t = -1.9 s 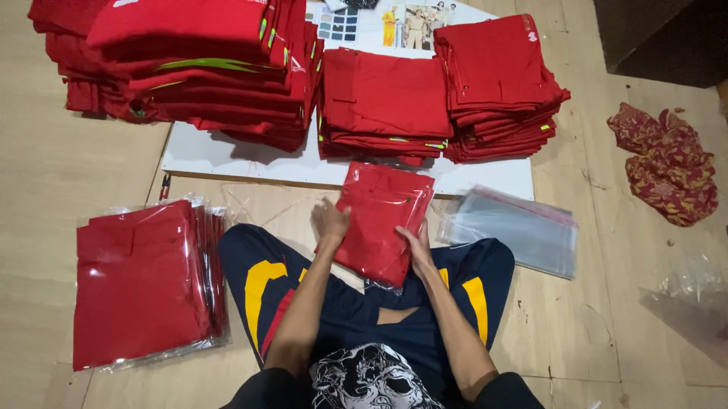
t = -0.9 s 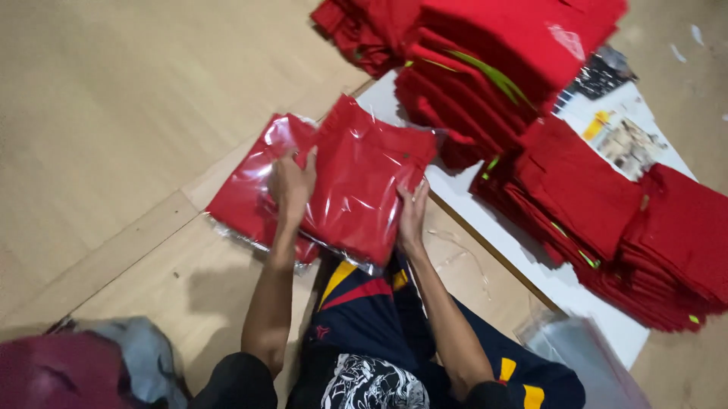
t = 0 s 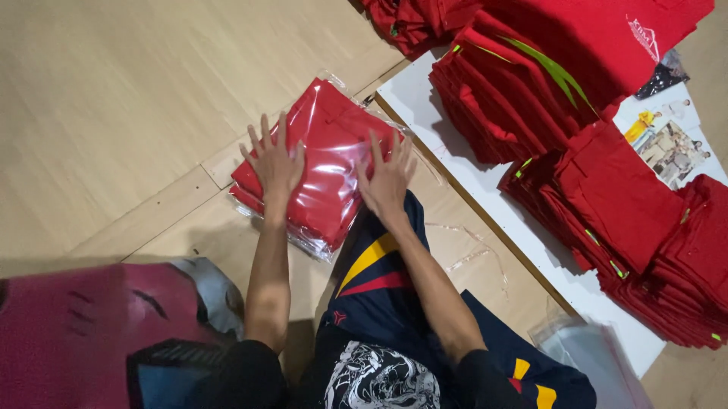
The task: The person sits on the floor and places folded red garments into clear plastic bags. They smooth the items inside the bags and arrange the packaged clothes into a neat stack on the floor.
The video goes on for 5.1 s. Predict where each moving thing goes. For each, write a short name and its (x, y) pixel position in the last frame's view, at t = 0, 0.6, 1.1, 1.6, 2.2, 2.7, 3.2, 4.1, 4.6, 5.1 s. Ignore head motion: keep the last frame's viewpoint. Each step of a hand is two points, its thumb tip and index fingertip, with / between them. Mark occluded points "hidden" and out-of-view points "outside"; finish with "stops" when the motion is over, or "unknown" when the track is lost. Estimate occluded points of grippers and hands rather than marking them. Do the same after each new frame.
red garment in clear plastic bag: (323, 162) (309, 178) (312, 178) (309, 179) (311, 180) (324, 185) stops
left hand: (302, 143)/(282, 117) (321, 162)/(303, 134) (325, 162)/(306, 136) (325, 155)/(319, 126) (330, 160)/(320, 134) (455, 217)/(464, 195) (468, 258)/(480, 246) (496, 274)/(507, 268) (488, 272)/(501, 265) (486, 272)/(499, 265)
right hand: (360, 163)/(374, 135) (321, 186)/(336, 150) (324, 185)/(338, 151) (323, 180)/(335, 149) (340, 175)/(350, 150) (523, 241)/(526, 238) (572, 296)/(569, 295) (557, 316)/(581, 323) (575, 326)/(571, 331) (586, 317)/(599, 328)

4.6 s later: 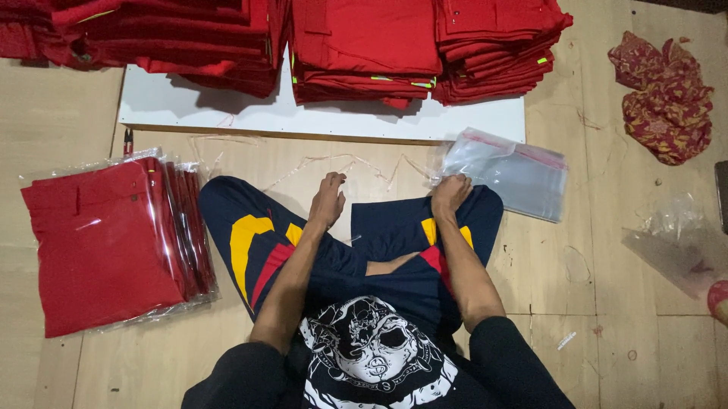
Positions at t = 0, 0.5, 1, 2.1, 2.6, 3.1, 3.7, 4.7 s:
clear plastic bag: hidden hidden hidden hidden hidden (491, 170) (446, 164) (339, 175)
left hand: (338, 193)/(345, 178) (338, 194)/(345, 179) (339, 195)/(345, 180) (338, 194)/(344, 179) (347, 195)/(354, 180) (430, 171)/(427, 165) (386, 167)/(383, 169) (277, 162)/(271, 160)
right hand: (450, 173)/(451, 179) (442, 164)/(457, 164) (396, 178)/(404, 184) (444, 165)/(449, 173) (443, 163)/(446, 168) (427, 171)/(431, 174) (466, 177)/(470, 163) (426, 179)/(433, 175)

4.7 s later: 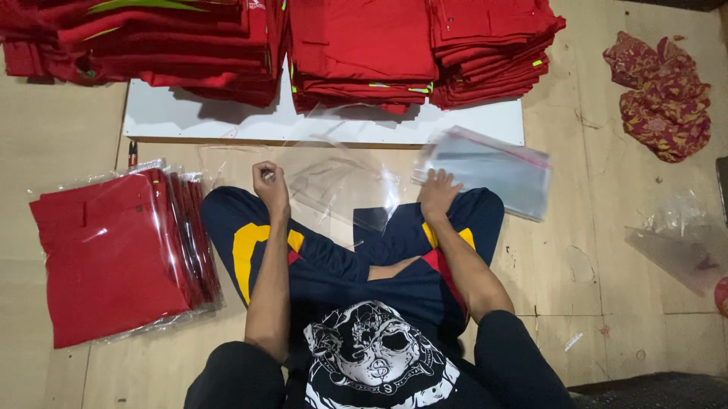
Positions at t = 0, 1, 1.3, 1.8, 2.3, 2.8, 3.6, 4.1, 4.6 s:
clear plastic bag: (339, 182) (321, 182) (321, 182) (333, 165) (331, 158) (319, 215) (301, 174) (303, 179) (310, 184)
left hand: (278, 171)/(272, 169) (277, 172)/(269, 168) (277, 167)/(271, 166) (283, 166)/(247, 151) (292, 169)/(298, 163) (237, 151)/(283, 140) (229, 183)/(219, 175) (225, 195)/(221, 185) (308, 177)/(306, 169)
right hand: (426, 184)/(433, 180) (350, 159)/(349, 156) (346, 168)/(347, 155) (365, 152)/(358, 147) (353, 166)/(355, 145) (351, 220)/(352, 219) (363, 188)/(354, 195) (365, 187)/(388, 170) (354, 184)/(353, 179)

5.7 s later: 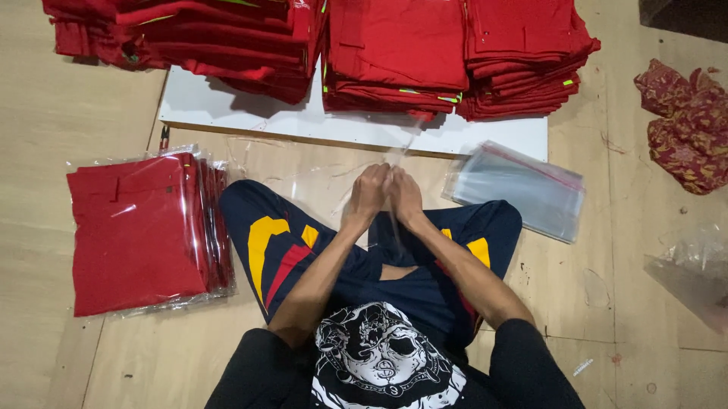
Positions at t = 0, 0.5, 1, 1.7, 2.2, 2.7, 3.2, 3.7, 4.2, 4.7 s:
clear plastic bag: (353, 187) (357, 189) (360, 193) (376, 194) (378, 196) (374, 180) (376, 171) (365, 165) (358, 167) (354, 167)
left hand: (388, 173)/(389, 169) (406, 173)/(397, 169) (425, 199)/(424, 193) (319, 165)/(296, 151) (310, 155)/(317, 156) (308, 147)/(311, 148) (310, 147)/(312, 145) (303, 145)/(308, 146) (290, 145)/(293, 147) (296, 147)/(303, 150)
right hand: (392, 185)/(393, 182) (369, 183)/(359, 177) (394, 158)/(369, 145) (346, 213)/(338, 177) (350, 191)/(345, 183) (342, 202)/(334, 168) (333, 218)/(327, 167) (334, 209)/(324, 162) (338, 200)/(334, 157) (345, 177)/(342, 145)

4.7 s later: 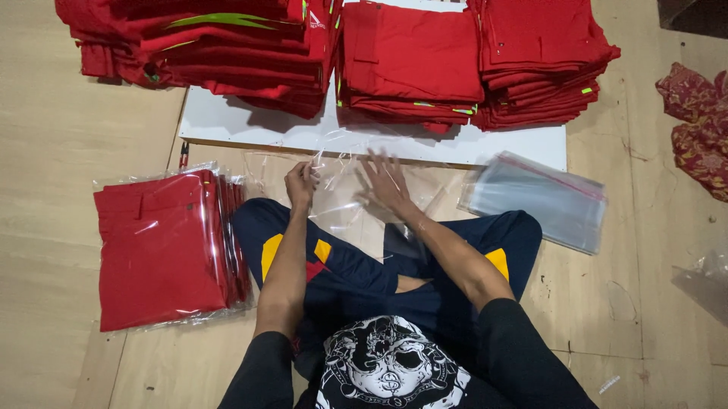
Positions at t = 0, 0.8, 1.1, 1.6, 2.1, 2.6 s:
clear plastic bag: (370, 189) (337, 200) (344, 187) (343, 185) (339, 205) (339, 205)
folded red garment: (412, 52) (412, 52) (412, 52) (408, 51) (396, 114) (376, 137)
left hand: (310, 163)/(316, 166) (271, 173)/(272, 173) (284, 172)/(266, 171) (290, 169)/(273, 161) (363, 155)/(374, 159) (341, 168)/(343, 158)
right hand: (358, 192)/(356, 161) (398, 186)/(396, 177) (464, 132)/(464, 129) (469, 92)/(473, 96) (377, 181)/(386, 181) (431, 172)/(422, 163)

